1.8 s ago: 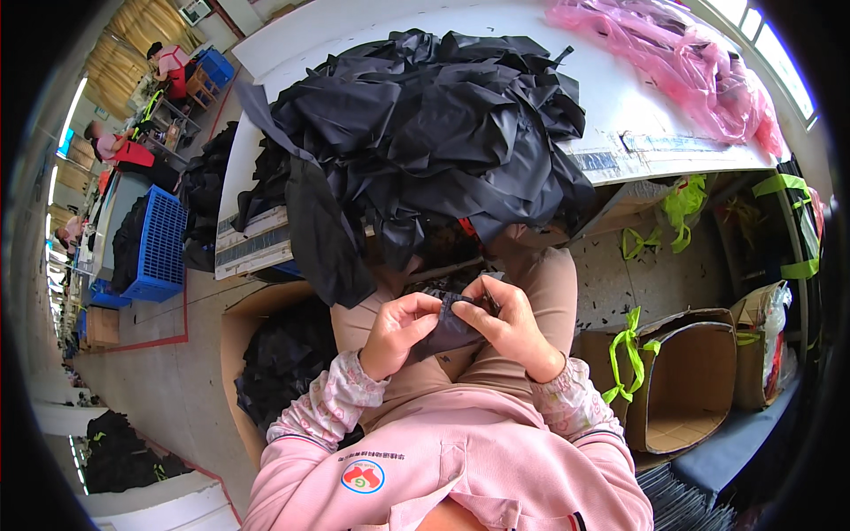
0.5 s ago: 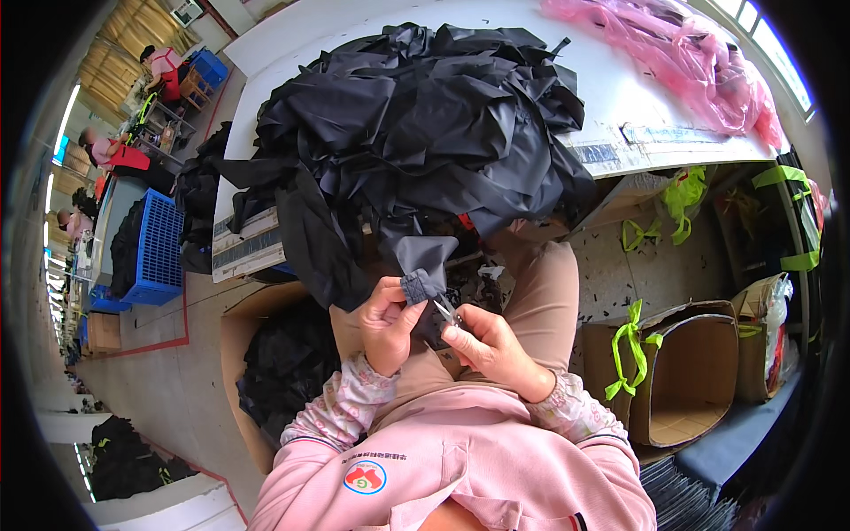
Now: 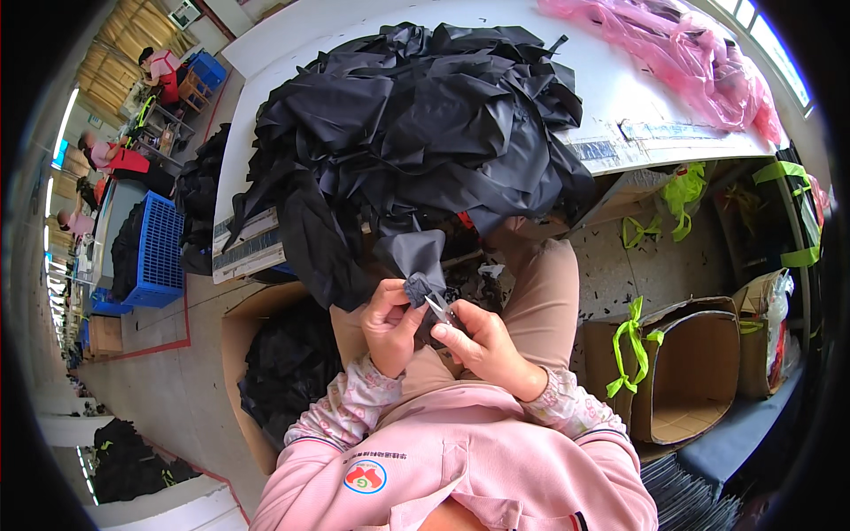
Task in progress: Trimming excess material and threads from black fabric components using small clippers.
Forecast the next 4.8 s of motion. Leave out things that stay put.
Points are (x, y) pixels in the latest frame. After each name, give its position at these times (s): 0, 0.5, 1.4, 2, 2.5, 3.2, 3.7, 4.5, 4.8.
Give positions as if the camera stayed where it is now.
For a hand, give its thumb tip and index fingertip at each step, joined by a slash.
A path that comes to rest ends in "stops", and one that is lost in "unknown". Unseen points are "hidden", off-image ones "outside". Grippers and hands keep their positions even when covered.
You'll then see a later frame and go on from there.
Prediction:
small metal thread clippers: (444, 312) (445, 315) (455, 311) (467, 316) (461, 319) (473, 329) (466, 343) (464, 346) (468, 326)
black fabric piece: (417, 268) (420, 268) (432, 275) (447, 306) (446, 313) (451, 347) (449, 367) (450, 378) (442, 324)
left hand: (424, 304)/(423, 295) (429, 308)/(425, 300) (440, 320)/(437, 312) (434, 325)/(436, 318) (440, 337)/(443, 330) (427, 339)/(432, 337) (425, 355)/(428, 349) (434, 364)/(441, 362) (442, 325)/(446, 320)
right hand: (437, 329)/(445, 332) (434, 329)/(442, 334) (444, 325)/(458, 331) (458, 335)/(480, 333) (459, 340)/(482, 330) (470, 351)/(497, 338) (468, 366)/(482, 344) (468, 366)/(483, 347) (460, 348)/(483, 329)

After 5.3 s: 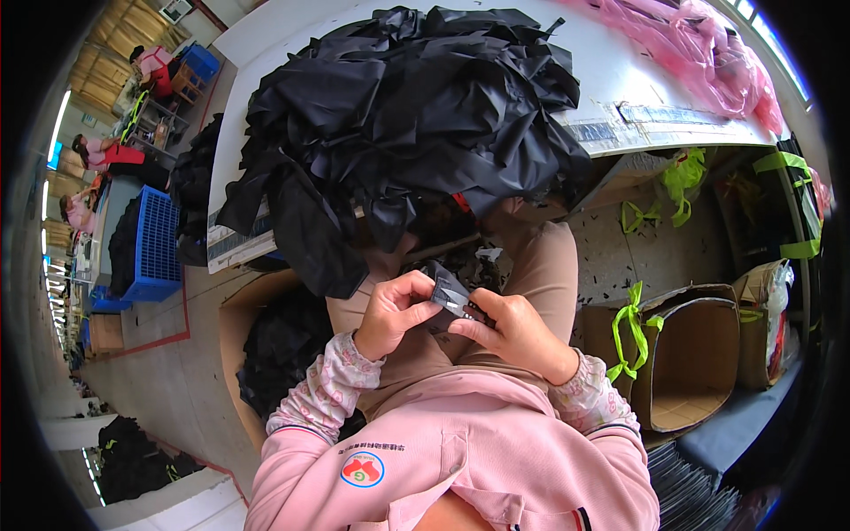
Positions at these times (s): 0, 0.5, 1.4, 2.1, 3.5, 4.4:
small metal thread clippers: (465, 309) (458, 305) (458, 282) (481, 278) (567, 249) (489, 276)
black fabric piece: (315, 238) (315, 238) (315, 238) (285, 203) (457, 229) (456, 314)
left hand: (438, 306)/(440, 302) (440, 311)/(440, 305) (335, 319)/(336, 307) (346, 216)/(338, 212) (427, 276)/(436, 263) (446, 296)/(439, 253)
right hand: (456, 332)/(477, 314) (453, 324)/(480, 314) (457, 299)/(468, 283) (484, 288)/(492, 285) (530, 246)/(535, 238) (458, 287)/(467, 267)

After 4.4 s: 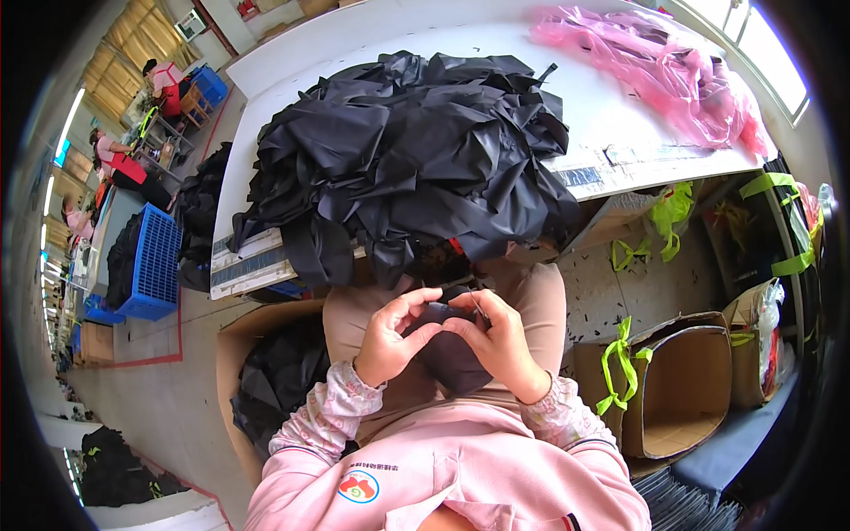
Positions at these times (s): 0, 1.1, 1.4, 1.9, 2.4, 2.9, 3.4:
small metal thread clippers: (479, 313) (473, 327) (472, 324) (479, 313) (490, 304) (462, 329) (448, 334)
black fabric piece: (449, 348) (457, 357) (455, 358) (458, 361) (454, 335) (429, 303) (432, 306)
left hand: (440, 332)/(435, 292) (438, 338)/(440, 329) (443, 351)/(446, 336) (440, 350)/(450, 339) (452, 353)/(453, 344) (426, 330)/(426, 322) (430, 338)/(430, 328)
right hand: (451, 323)/(460, 305) (458, 337)/(465, 326) (458, 335)/(466, 327) (455, 336)/(456, 315) (454, 328)/(466, 313) (456, 343)/(461, 350) (436, 349)/(450, 350)

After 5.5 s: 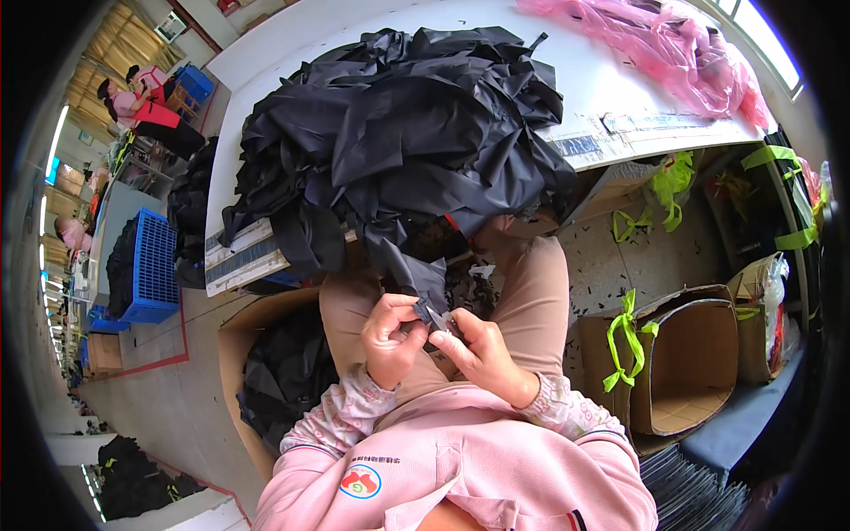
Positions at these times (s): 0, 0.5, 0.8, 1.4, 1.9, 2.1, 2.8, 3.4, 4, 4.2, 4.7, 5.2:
small metal thread clippers: (444, 324) (450, 320) (462, 317) (466, 329) (463, 330) (466, 332) (466, 339) (474, 333) (462, 362) (458, 363) (455, 366) (468, 334)
black fabric piece: (421, 289) (426, 292) (438, 296) (449, 325) (450, 330) (450, 334) (454, 339) (459, 344) (448, 384) (447, 386) (445, 388) (443, 332)
left hand: (424, 324)/(424, 314) (430, 329)/(431, 320) (430, 330)/(432, 319) (435, 346)/(440, 336) (438, 350)/(443, 343) (439, 352)/(444, 344) (443, 358)/(450, 349) (443, 361)/(452, 354) (428, 375)/(436, 376) (429, 379)/(434, 380) (432, 382)/(435, 382) (437, 333)/(442, 327)
right hand: (435, 337)/(449, 337) (437, 333)/(460, 333) (453, 333)/(473, 336) (462, 352)/(487, 337) (463, 352)/(485, 339) (467, 354)/(488, 341) (464, 361)/(488, 344) (475, 359)/(493, 343) (468, 386)/(479, 361) (466, 385)/(476, 362) (463, 386)/(473, 366) (465, 354)/(487, 336)

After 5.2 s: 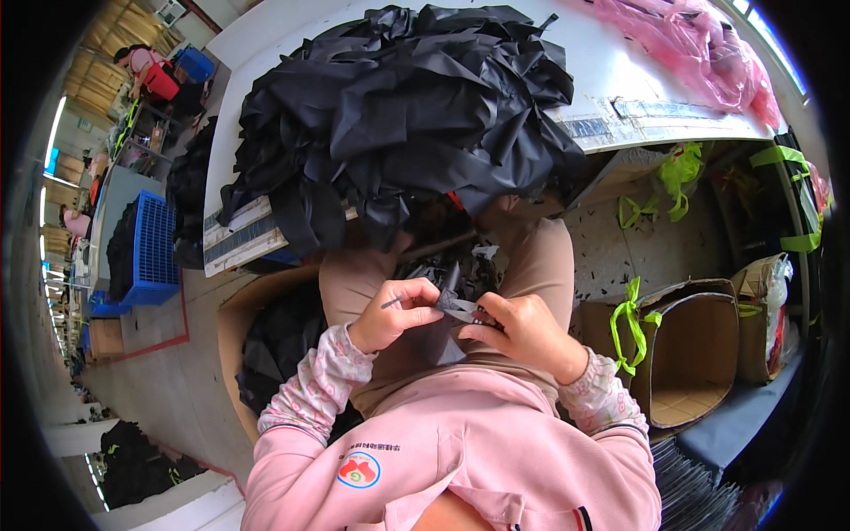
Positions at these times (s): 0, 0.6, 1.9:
small metal thread clippers: (471, 316) (468, 312) (473, 286)
black fabric piece: (445, 313) (448, 303) (393, 307)
left hand: (439, 315)/(445, 309) (443, 314)/(447, 308) (373, 309)/(362, 302)
right hand: (467, 337)/(491, 319) (458, 336)/(481, 320) (467, 306)/(486, 293)

